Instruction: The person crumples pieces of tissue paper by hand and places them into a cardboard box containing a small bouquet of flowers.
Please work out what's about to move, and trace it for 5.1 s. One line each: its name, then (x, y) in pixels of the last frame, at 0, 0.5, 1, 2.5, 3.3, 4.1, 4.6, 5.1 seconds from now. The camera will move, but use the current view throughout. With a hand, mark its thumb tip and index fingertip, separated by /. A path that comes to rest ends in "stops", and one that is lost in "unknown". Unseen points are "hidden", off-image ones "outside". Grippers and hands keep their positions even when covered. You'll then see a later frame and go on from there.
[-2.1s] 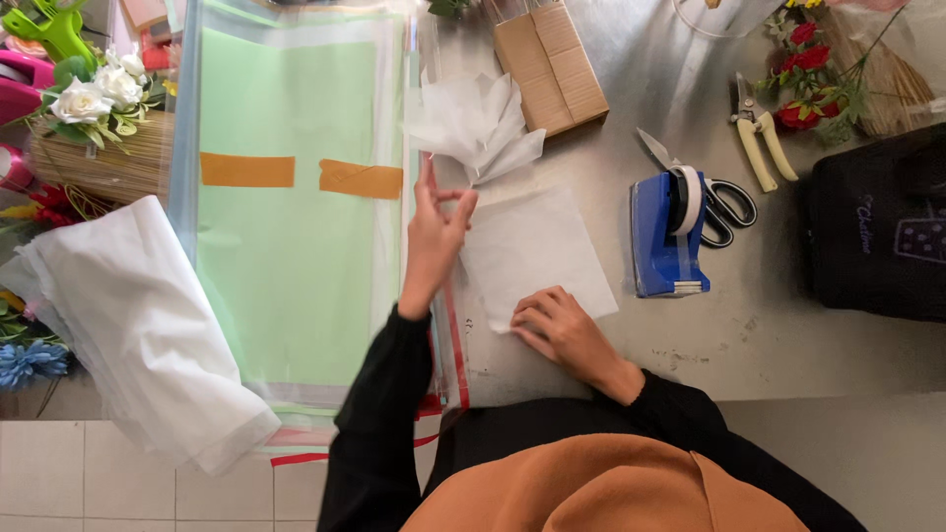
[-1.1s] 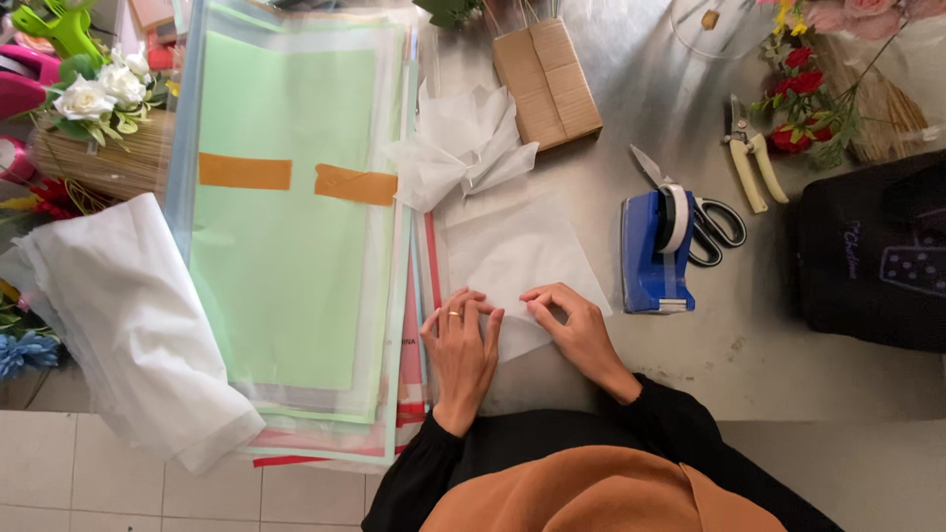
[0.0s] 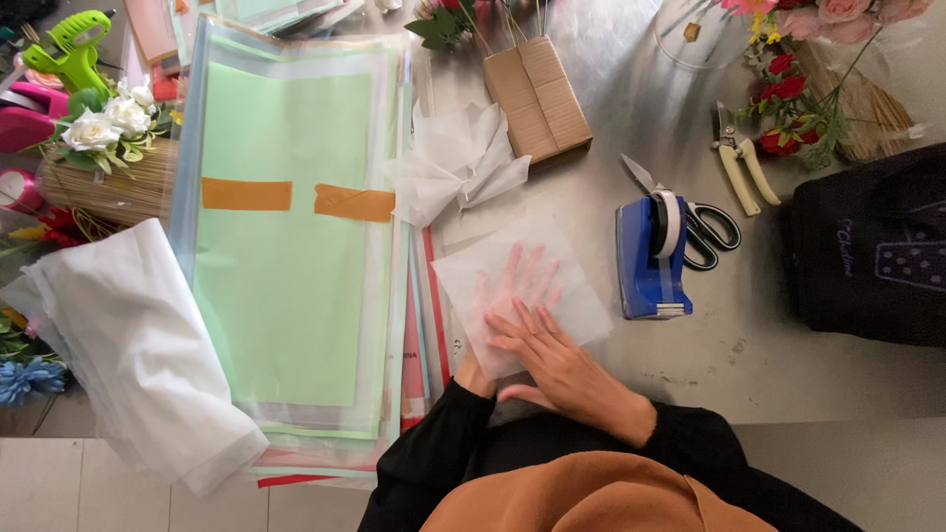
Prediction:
white tissue paper sheet: (520, 293) (508, 287) (504, 292) (506, 285) (549, 295) (553, 298) (532, 316) (510, 326)
left hand: (476, 276)/(520, 255) (437, 301)/(514, 271) (508, 301)/(519, 289) (430, 295)/(428, 280) (564, 296)/(570, 282) (593, 304)/(602, 277) (552, 284)/(554, 311) (538, 287)/(533, 316)
right hand: (489, 394)/(489, 336) (545, 278)/(538, 308) (539, 294)/(549, 254) (526, 283)/(559, 271) (569, 299)/(570, 299) (574, 282)/(574, 289) (558, 282)/(562, 281) (546, 279)/(551, 279)

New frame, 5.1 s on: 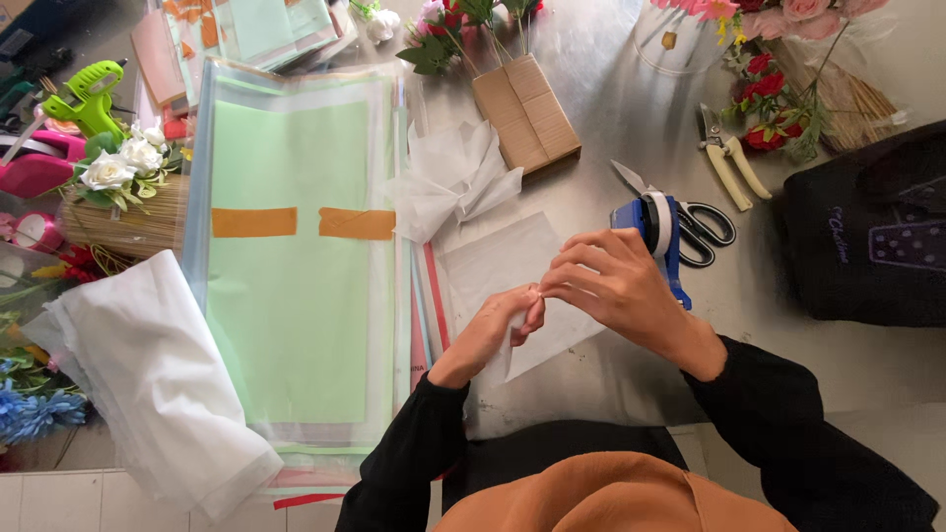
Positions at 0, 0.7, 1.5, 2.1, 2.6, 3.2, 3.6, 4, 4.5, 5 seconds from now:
white tissue paper sheet: (511, 334) (520, 352) (508, 345) (484, 345) (500, 343) (517, 343) (528, 355) (517, 352) (516, 359) (513, 364)
left hand: (536, 293)/(532, 322) (541, 296)/(544, 329) (522, 301)/(525, 302) (477, 294)/(480, 296) (500, 292)/(504, 298) (527, 289)/(532, 294) (537, 296)/(540, 301) (527, 297)/(531, 301) (533, 304)/(535, 307) (538, 316)/(540, 323)
right hand: (543, 285)/(547, 285) (549, 298)/(550, 300) (614, 285)/(614, 276) (673, 289)/(669, 300) (680, 328)/(685, 343) (683, 343)/(680, 330) (559, 330)/(559, 255) (544, 304)/(544, 254) (537, 305)/(544, 254) (546, 324)/(534, 305)

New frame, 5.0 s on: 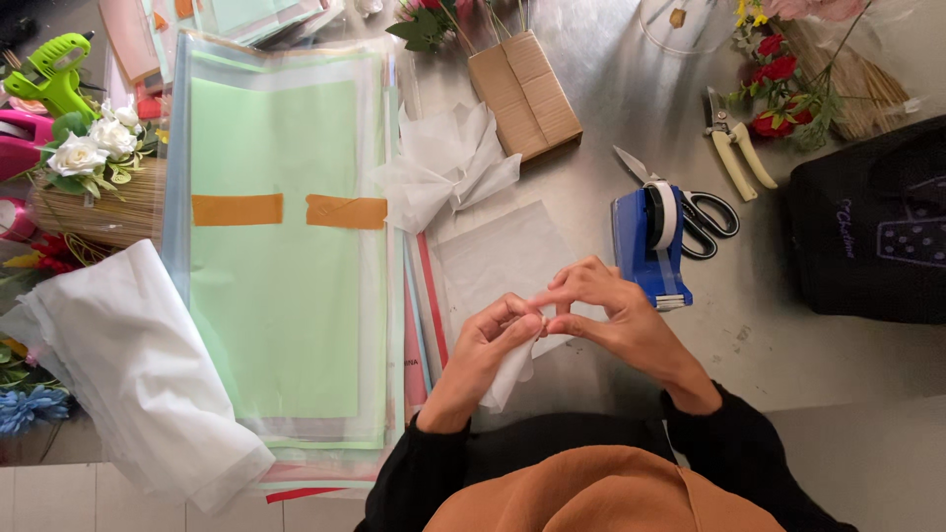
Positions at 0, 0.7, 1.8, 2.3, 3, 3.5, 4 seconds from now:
white tissue paper sheet: (510, 366) (517, 338) (518, 385) (523, 331) (514, 356) (513, 361) (523, 351)
left hand: (536, 315)/(538, 323) (556, 320)/(539, 313) (551, 332)/(549, 329) (574, 350)/(545, 299) (552, 310)/(558, 332) (549, 302)/(549, 301) (555, 313)/(544, 284)
right hand: (544, 325)/(533, 306) (546, 308)/(554, 310) (554, 326)/(553, 324) (550, 315)/(562, 318) (557, 313)/(562, 314) (553, 296)/(551, 296) (555, 302)/(551, 299)

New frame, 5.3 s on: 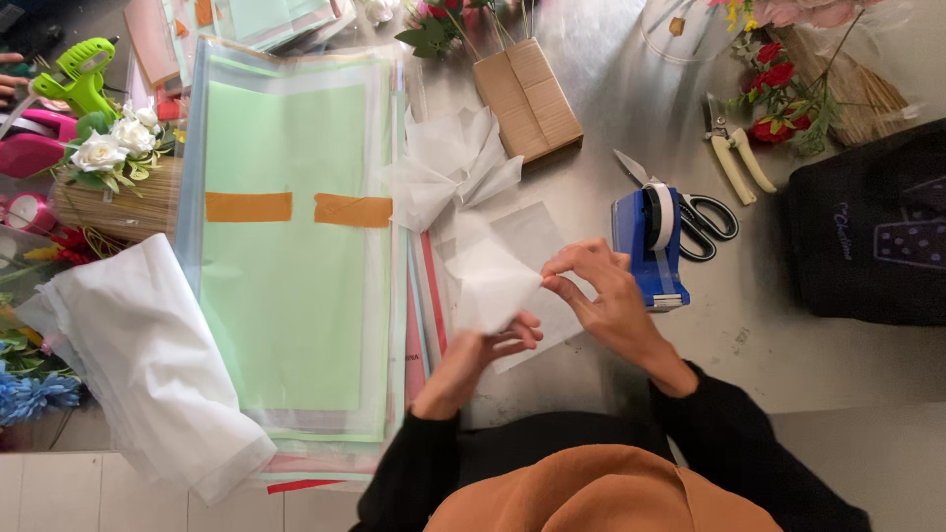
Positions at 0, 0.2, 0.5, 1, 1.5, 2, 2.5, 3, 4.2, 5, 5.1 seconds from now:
white tissue paper sheet: (492, 276) (497, 256) (476, 270) (483, 264) (424, 177) (413, 198) stops
white tissue paper sheet: (532, 259) (532, 259) (532, 259) (532, 259) (532, 259) (474, 265) (448, 284) (597, 214) (484, 280) (478, 275) (472, 275)
left hand: (496, 302)/(537, 319) (524, 315)/(537, 302) (511, 299)/(520, 299) (531, 285)/(530, 296) (468, 191)/(441, 206) (429, 221)/(407, 199) (490, 323)/(465, 295) (496, 339)/(465, 293) (453, 316)/(516, 289) (469, 291)/(495, 278) (467, 286)/(500, 273)
right hand: (544, 279)/(545, 282) (551, 268)/(542, 288) (526, 290)/(519, 317) (521, 302)/(517, 311) (505, 340)/(504, 307) (513, 329)/(513, 329) (518, 346)/(523, 339) (705, 214)/(709, 222) (547, 286)/(541, 288) (561, 289)/(582, 247) (552, 304)/(558, 271)

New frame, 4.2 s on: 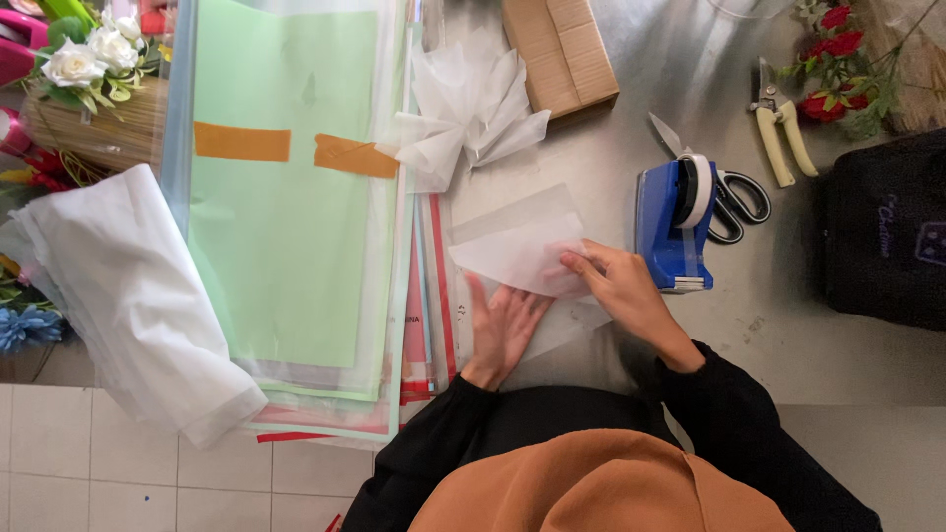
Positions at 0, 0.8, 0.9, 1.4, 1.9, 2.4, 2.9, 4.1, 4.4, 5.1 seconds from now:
white tissue paper sheet: (520, 251) (518, 247) (511, 246) (515, 241) (577, 260) (584, 311) (642, 323) (628, 342) (727, 353) (645, 319)
left hand: (459, 280)/(526, 256) (480, 255)/(506, 244) (478, 250)/(513, 239) (469, 247)/(503, 232) (602, 296)/(581, 225) (559, 292)/(583, 270) (620, 325)/(606, 230) (563, 294)/(561, 314) (581, 308)/(570, 335) (579, 302)/(574, 303)
right hand: (563, 257)/(555, 258) (579, 262)/(604, 218) (568, 277)/(575, 242) (537, 254)/(536, 255) (559, 319)/(568, 303) (589, 290)/(595, 295) (587, 285)/(597, 291) (596, 301)/(593, 292) (587, 308)/(585, 304) (584, 307)/(583, 299)

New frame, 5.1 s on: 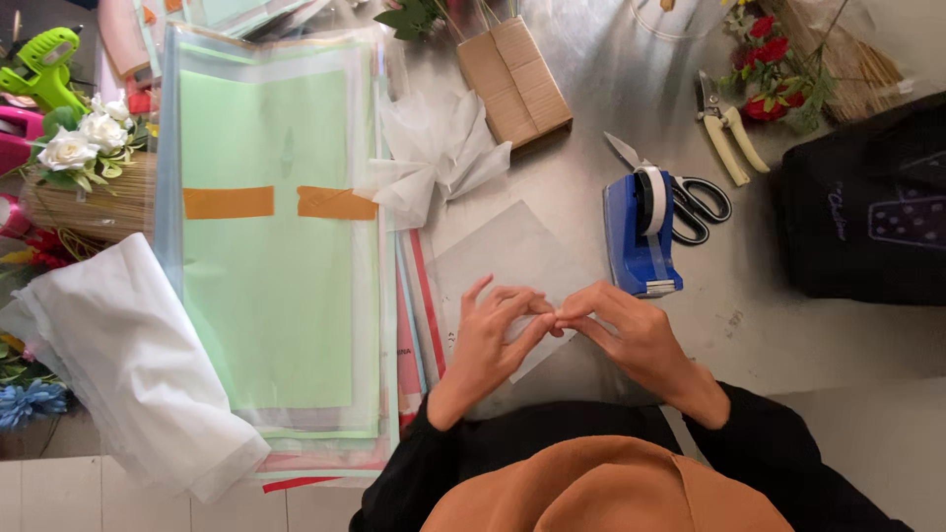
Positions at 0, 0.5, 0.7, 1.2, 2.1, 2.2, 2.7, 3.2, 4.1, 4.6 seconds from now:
white tissue paper sheet: (535, 325) (524, 324) (486, 306) (498, 308) (535, 332) (535, 339) (522, 357) (523, 342) (513, 342) (493, 395)
left hand: (554, 316)/(551, 318) (539, 306)/(542, 305) (495, 293)/(499, 294) (502, 293)/(503, 295) (521, 284)/(523, 291) (524, 284)/(529, 289) (522, 298)/(524, 299) (541, 313)/(529, 308) (531, 316)/(522, 310) (529, 354)/(524, 362)
right hand: (559, 321)/(557, 314) (626, 297)/(644, 286) (676, 271)/(671, 264) (674, 267)/(676, 283) (662, 322)/(659, 316) (646, 318)/(635, 295) (534, 306)/(533, 220) (535, 303)/(535, 248) (528, 307)/(534, 305) (537, 345)/(540, 349)

